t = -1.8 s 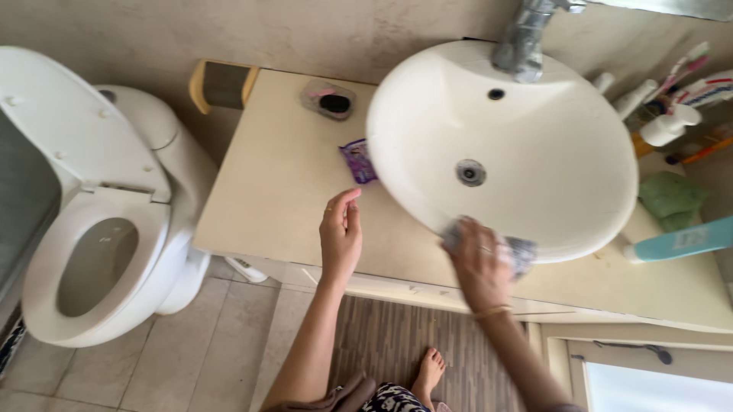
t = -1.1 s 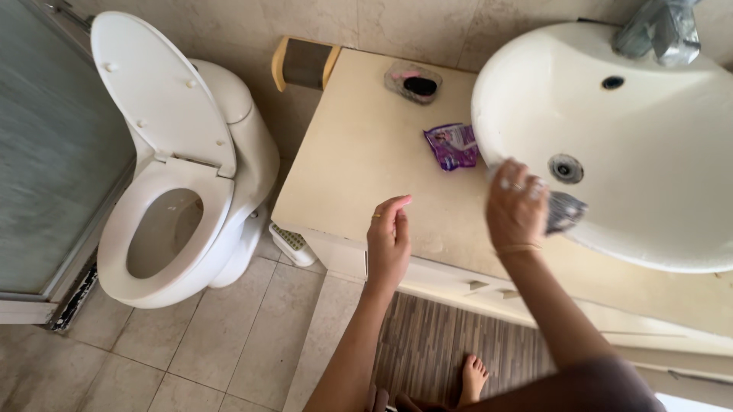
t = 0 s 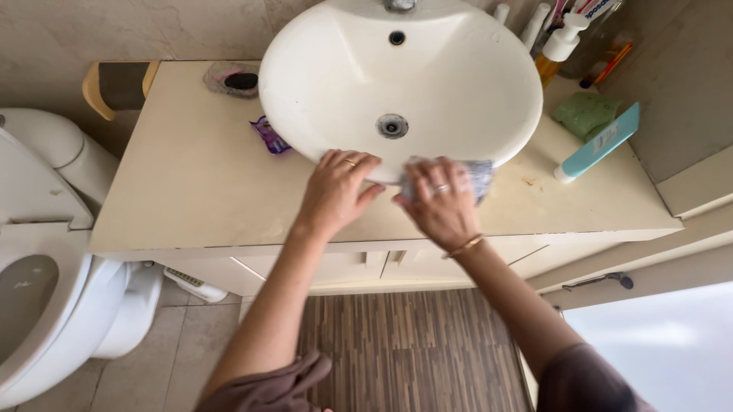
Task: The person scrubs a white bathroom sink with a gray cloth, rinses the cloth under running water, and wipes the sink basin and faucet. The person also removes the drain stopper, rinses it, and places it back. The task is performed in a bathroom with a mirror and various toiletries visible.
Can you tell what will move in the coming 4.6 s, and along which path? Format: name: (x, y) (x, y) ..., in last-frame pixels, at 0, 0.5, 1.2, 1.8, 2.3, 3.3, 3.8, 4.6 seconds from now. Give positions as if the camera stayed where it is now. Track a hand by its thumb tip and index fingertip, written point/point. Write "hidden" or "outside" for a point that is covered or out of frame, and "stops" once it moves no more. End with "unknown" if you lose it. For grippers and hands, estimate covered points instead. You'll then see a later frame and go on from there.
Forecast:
gray cloth: (452, 177) (446, 179) (396, 184) (410, 188) (431, 179) (388, 138) (474, 92) (278, 91)
left hand: (383, 186)/(378, 162) (385, 186)/(375, 167) (399, 193)/(387, 174) (398, 195)/(383, 177) (390, 193)/(375, 176) (326, 118)/(332, 123) (276, 122)/(239, 92) (240, 55)/(230, 67)
right hand: (402, 188)/(420, 161) (494, 168)/(479, 153) (445, 184)/(432, 166) (429, 188)/(445, 165) (437, 189)/(434, 167) (365, 160)/(370, 137) (437, 126)/(454, 114) (278, 119)/(279, 84)

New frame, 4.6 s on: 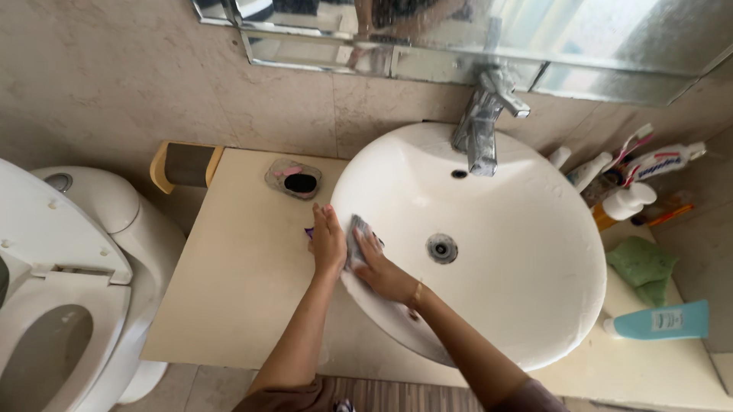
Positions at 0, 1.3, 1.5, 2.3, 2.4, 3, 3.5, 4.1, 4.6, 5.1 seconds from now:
gray cloth: (359, 240) (475, 185) (439, 178) (431, 123) (395, 125) (330, 182) (345, 285) (557, 246) (518, 143) (506, 134)
left hand: (328, 205)/(313, 202) (354, 205)/(327, 184) (355, 203)/(329, 183) (348, 199)/(330, 183) (345, 199)/(331, 187) (328, 183)/(302, 173) (358, 231)/(339, 192) (356, 217)/(332, 192) stops
right hand: (357, 272)/(360, 230) (491, 205)/(482, 193) (459, 198)/(450, 191) (415, 135)/(430, 121) (383, 138)/(389, 123) (328, 206)/(324, 190) (354, 325)/(348, 303) (544, 275)/(547, 255) (511, 171)/(506, 138) (492, 158)/(491, 133)

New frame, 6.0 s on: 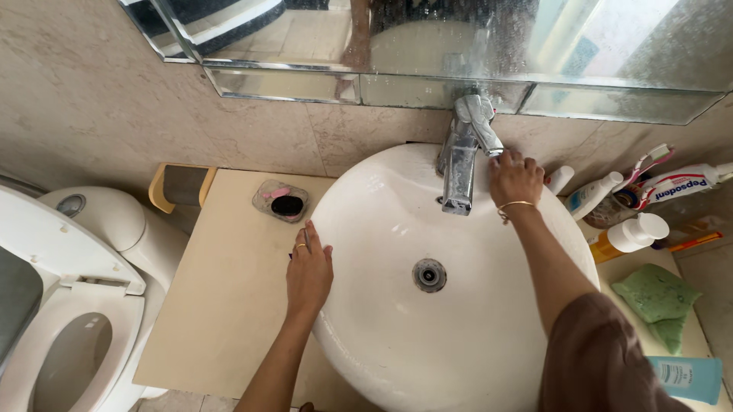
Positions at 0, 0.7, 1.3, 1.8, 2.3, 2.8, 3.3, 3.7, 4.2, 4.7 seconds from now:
gray cloth: (507, 158) (502, 133) (496, 108) (478, 169) (462, 161) (469, 200) (467, 205) (449, 185) (472, 207) (450, 200)
right hand: (495, 159)/(508, 153) (558, 190)/(561, 197) (481, 142)/(491, 119) (477, 148)/(465, 145) (447, 171)/(465, 151) (441, 193)/(461, 164) (432, 184)/(468, 162) (427, 166)/(462, 176) (449, 183)/(474, 169) (441, 171)/(437, 181)

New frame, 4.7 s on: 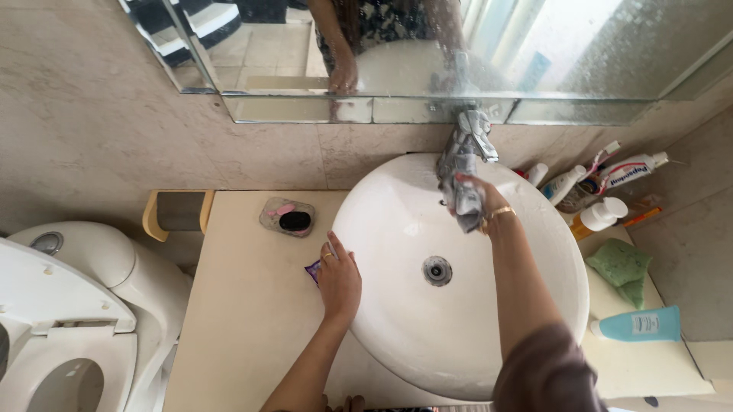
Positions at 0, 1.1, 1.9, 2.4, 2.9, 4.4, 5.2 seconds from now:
gray cloth: (466, 200) (466, 211) (474, 176) (469, 184) (424, 187) (397, 198) (362, 177)
left hand: (352, 253)/(329, 233) (351, 254)/(329, 234) (351, 256)/(329, 236) (348, 255)/(327, 235) (419, 191)/(425, 178) (373, 213)/(401, 200) (358, 173)/(366, 177)
right hand: (457, 176)/(451, 185) (462, 189)/(470, 211) (448, 184)/(452, 156) (444, 190)/(453, 168) (434, 192)/(428, 183) (485, 232)/(496, 212) (548, 300)/(556, 279)

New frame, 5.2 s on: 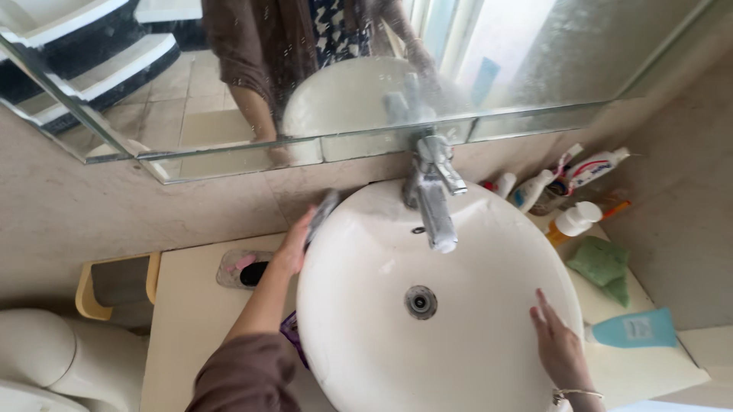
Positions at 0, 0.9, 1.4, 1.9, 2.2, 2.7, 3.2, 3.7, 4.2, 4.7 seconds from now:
gray cloth: (323, 213) hidden hidden hidden hidden hidden hidden hidden hidden outside
left hand: (317, 210)/(327, 212) (347, 247)/(359, 255) (333, 248)/(347, 256) (323, 269)/(338, 275) (337, 249)/(349, 251) (327, 275)/(341, 279) (314, 310)/(330, 304) (309, 318)/(338, 301) (311, 351)/(342, 323) (328, 403)/(357, 362)
right hand: (534, 316)/(538, 290) (527, 303)/(534, 283) (371, 295)/(370, 262) (322, 313)/(328, 266) (315, 312)/(327, 263) (312, 310)/(327, 262) (328, 324)/(332, 282) (355, 364)/(347, 326) (367, 369)/(360, 332) (412, 399)/(393, 372)

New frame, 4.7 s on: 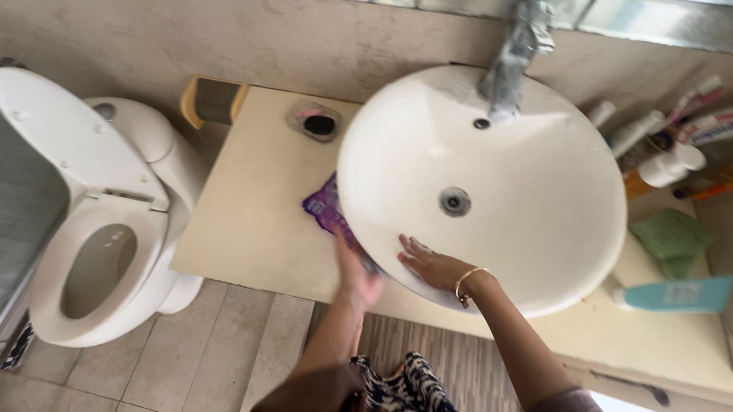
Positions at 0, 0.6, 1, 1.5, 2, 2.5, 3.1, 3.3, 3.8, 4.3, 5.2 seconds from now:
gray cloth: (366, 261) (384, 283) hidden hidden hidden (508, 342) (549, 310) (554, 328) (607, 250) (600, 160) (567, 94)
left hand: (332, 227)/(369, 218) (357, 240)/(401, 239) (399, 262)/(436, 259) (461, 296)/(493, 301) (478, 294)/(505, 294) (489, 313)/(506, 307) (535, 362)/(529, 352) (567, 337)/(565, 309) (593, 315)/(582, 271) (598, 304)/(579, 263) (603, 297)/(581, 257)
right hand: (403, 260)/(396, 241) (418, 274)/(413, 255) (429, 285)/(421, 267) (453, 298)/(448, 285) (500, 302)/(498, 295) (588, 324)/(614, 311) (569, 298)/(549, 283) (593, 310)/(569, 282) (626, 240)/(596, 222) (607, 176)/(593, 157) (578, 100)/(559, 92)

